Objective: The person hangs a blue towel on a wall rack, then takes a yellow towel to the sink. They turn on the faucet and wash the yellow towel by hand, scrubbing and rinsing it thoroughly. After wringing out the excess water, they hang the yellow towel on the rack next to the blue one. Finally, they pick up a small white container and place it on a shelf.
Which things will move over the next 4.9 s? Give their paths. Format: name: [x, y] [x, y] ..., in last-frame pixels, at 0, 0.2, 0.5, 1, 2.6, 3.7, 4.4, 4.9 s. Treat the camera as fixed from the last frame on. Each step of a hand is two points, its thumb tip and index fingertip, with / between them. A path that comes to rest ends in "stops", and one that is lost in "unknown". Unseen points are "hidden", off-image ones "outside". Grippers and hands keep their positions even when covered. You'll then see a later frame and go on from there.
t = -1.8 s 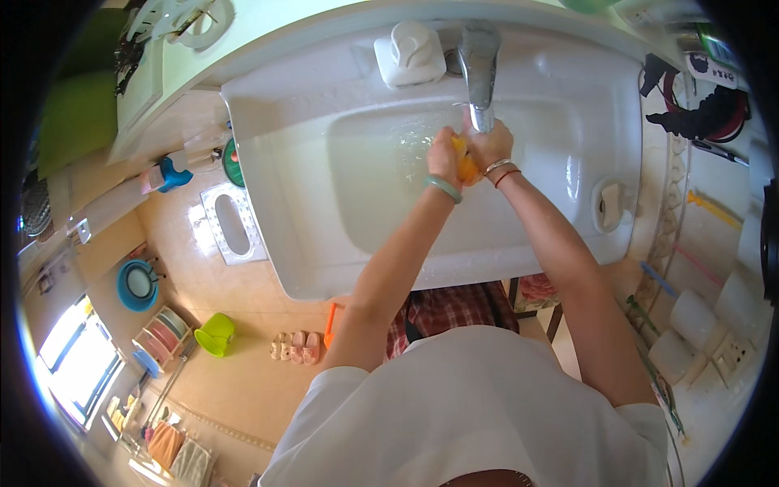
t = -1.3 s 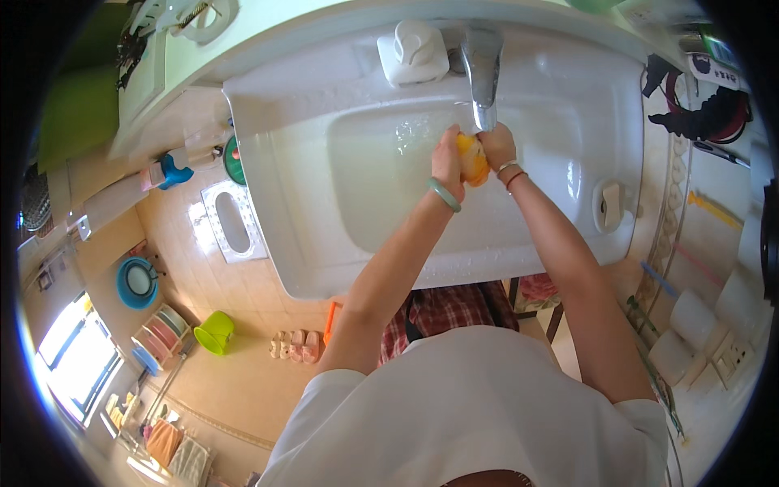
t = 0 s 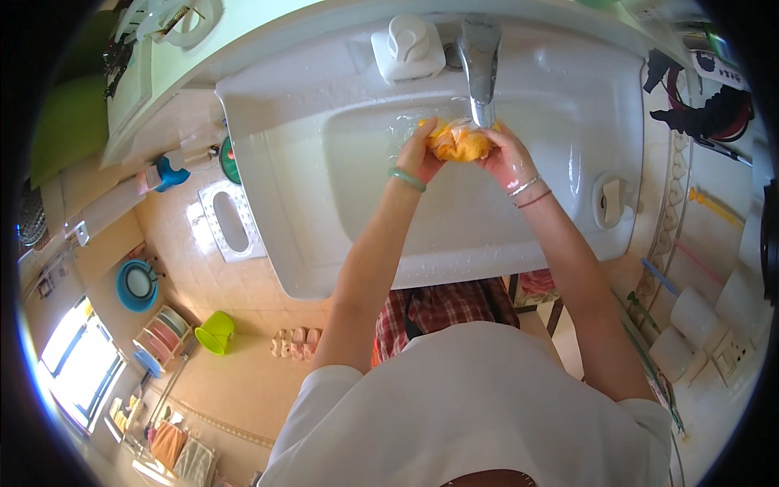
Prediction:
yellow towel with white animal picture: [460, 142] [447, 150] [468, 156] [453, 188] [459, 164] [475, 158] [471, 161] [469, 152]
left hand: [430, 116]/[447, 120] [436, 119]/[450, 133] [450, 126]/[463, 132] [443, 159]/[441, 164] [443, 126]/[457, 132] [483, 141]/[490, 141] [490, 150]/[484, 155] [473, 136]/[482, 136]
right hand: [482, 126]/[475, 122] [437, 160]/[443, 150] [471, 122]/[477, 125] [464, 156]/[462, 144] [456, 128]/[460, 126] [478, 121]/[455, 117] [482, 123]/[477, 116] [492, 130]/[485, 103]

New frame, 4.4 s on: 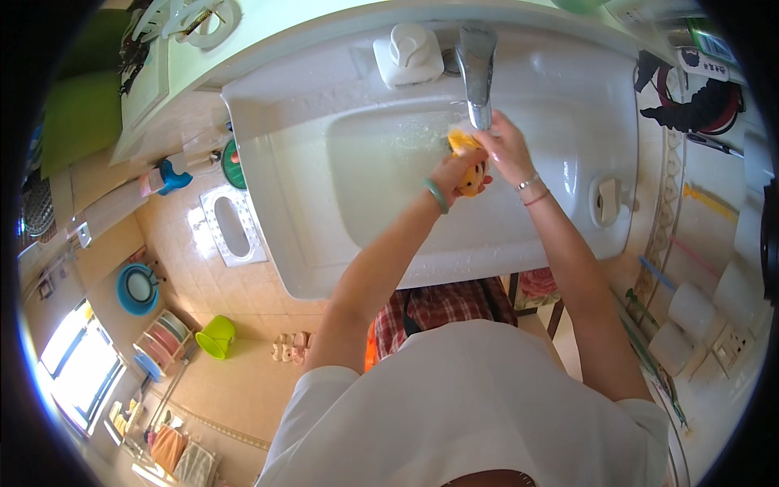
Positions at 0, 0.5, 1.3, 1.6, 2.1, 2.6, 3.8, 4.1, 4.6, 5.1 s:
yellow towel with white animal picture: [469, 163] [467, 154] [468, 192] [461, 171] [444, 192] [446, 193] [519, 259] [496, 247] [484, 203] [461, 203]
left hand: [487, 152]/[482, 157] [470, 138]/[479, 139] [490, 195]/[489, 199] [482, 191]/[476, 195] [467, 193]/[463, 200] [458, 188]/[463, 198] [516, 238]/[549, 251] [521, 239]/[513, 249] [493, 238]/[476, 233] [482, 214]/[469, 218]
right hand: [479, 126]/[474, 119] [488, 131]/[480, 106] [446, 151]/[435, 160] [441, 138]/[448, 161] [463, 157]/[464, 146] [460, 151]/[462, 140] [573, 173]/[556, 188] [517, 134]/[488, 162] [470, 145]/[454, 167] [449, 144]/[444, 165]

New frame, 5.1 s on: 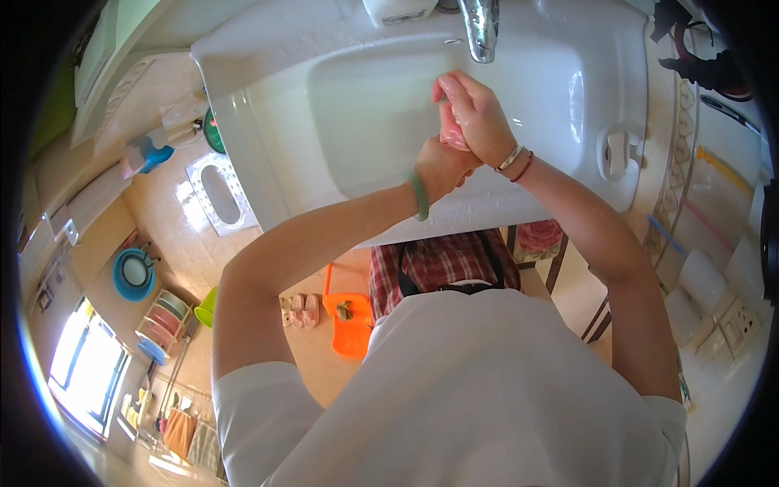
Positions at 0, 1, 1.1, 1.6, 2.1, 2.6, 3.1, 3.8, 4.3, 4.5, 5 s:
yellow towel with white animal picture: [460, 146] [475, 156] [493, 176] [501, 221] [472, 166] [447, 145] [440, 131] [466, 169] [448, 137] [452, 152] [489, 252]
left hand: [484, 159]/[469, 163] [480, 145]/[497, 172] [487, 152]/[525, 192] [523, 221]/[523, 225] [487, 197]/[475, 195] [468, 156]/[454, 157] [459, 146]/[445, 147] [484, 188]/[470, 191] [466, 150]/[444, 145] [472, 161]/[467, 167] [509, 250]/[513, 248]
right hand: [446, 82]/[441, 104] [499, 82]/[455, 94] [521, 87]/[472, 89] [535, 89]/[469, 104] [460, 95]/[425, 122] [437, 83]/[425, 101] [450, 79]/[436, 94] [446, 109]/[429, 114] [453, 90]/[444, 94] [467, 90]/[437, 104] [518, 103]/[464, 159]

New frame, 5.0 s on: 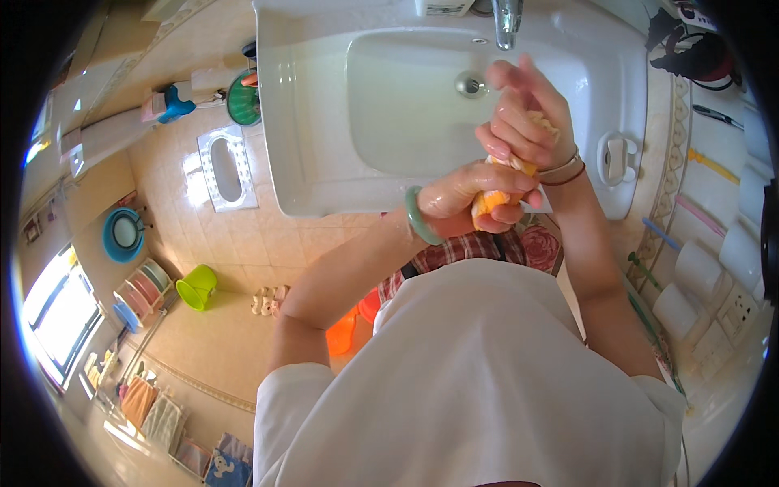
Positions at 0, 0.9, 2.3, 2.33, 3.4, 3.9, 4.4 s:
yellow towel with white animal picture: [506, 179] [460, 118] [342, 188] [332, 195] [270, 385] [245, 394] [213, 364]
left hand: [524, 181]/[526, 187] [468, 133]/[445, 115] [277, 227]/[292, 193] [267, 243]/[281, 209] [255, 401]/[244, 384] [237, 413]/[228, 410] [231, 399]/[228, 396]
right hand: [535, 59]/[493, 86] [464, 73]/[458, 88] [367, 152]/[375, 151] [366, 148]/[372, 150] [311, 375]/[305, 375] [228, 388]/[232, 379] [182, 362]/[182, 361]

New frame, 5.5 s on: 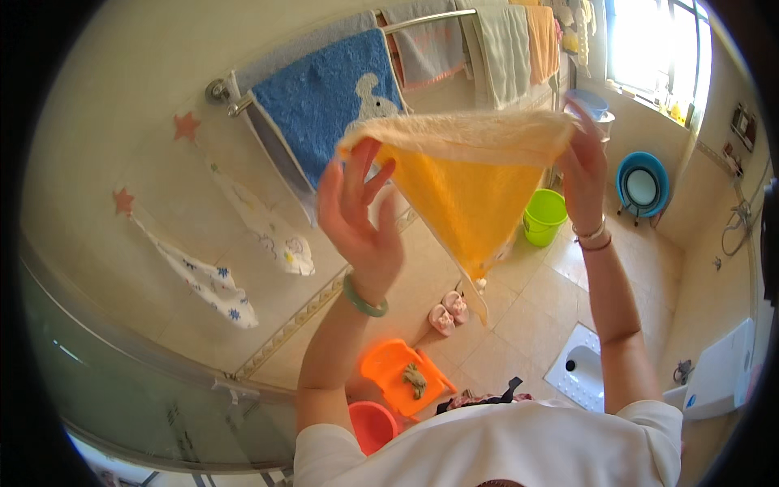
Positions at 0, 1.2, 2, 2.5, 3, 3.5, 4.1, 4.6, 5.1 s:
yellow towel with white animal picture: [465, 183] [444, 64] [440, 48] [441, 48] [445, 56] [442, 55] [433, 60] [431, 61] [442, 60]
left hand: [399, 178]/[392, 150] [400, 18]/[376, 24] [381, 10]/[362, 22] [391, 24]/[371, 23] [396, 34]/[382, 25] [422, 88]/[402, 91] [415, 118]/[408, 119] [412, 119]/[404, 120] [405, 65]/[392, 70]
right hand: [550, 145]/[555, 114] [411, 15]/[418, 17] outside/[460, 1] [464, 16]/[464, 16] [468, 56]/[465, 63] [474, 70]/[466, 79] [476, 83]/[466, 85] [476, 83]/[470, 79] [467, 39]/[460, 46]

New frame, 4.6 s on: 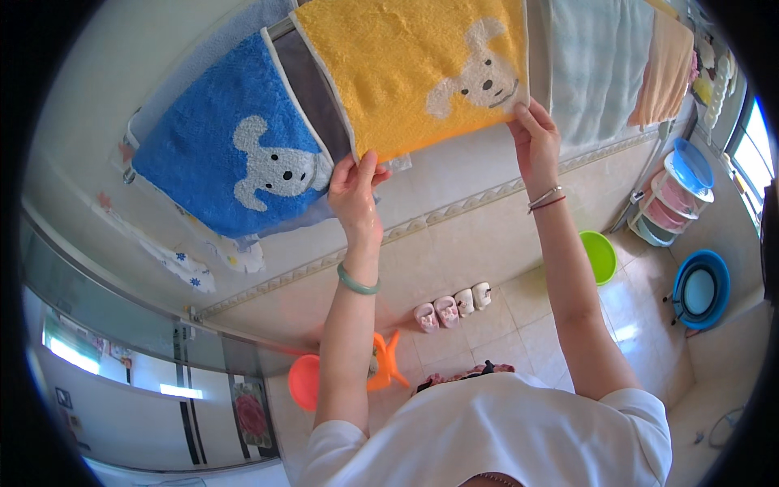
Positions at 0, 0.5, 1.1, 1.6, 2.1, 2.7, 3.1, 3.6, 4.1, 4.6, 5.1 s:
yellow towel with white animal picture: [416, 67] [420, 74] [419, 85] [405, 79] stops
left hand: [370, 157]/[367, 151] [341, 84]/[343, 81] [354, 131]/[365, 138] [407, 252]/[421, 249] [284, 412]/[291, 395] outside outside outside outside outside outside
right hand: [523, 107]/[518, 96] [519, 30]/[511, 38] [522, 77]/[514, 84] [493, 201]/[471, 210] [293, 381]/[290, 386] [250, 484]/outside outside outside outside outside outside

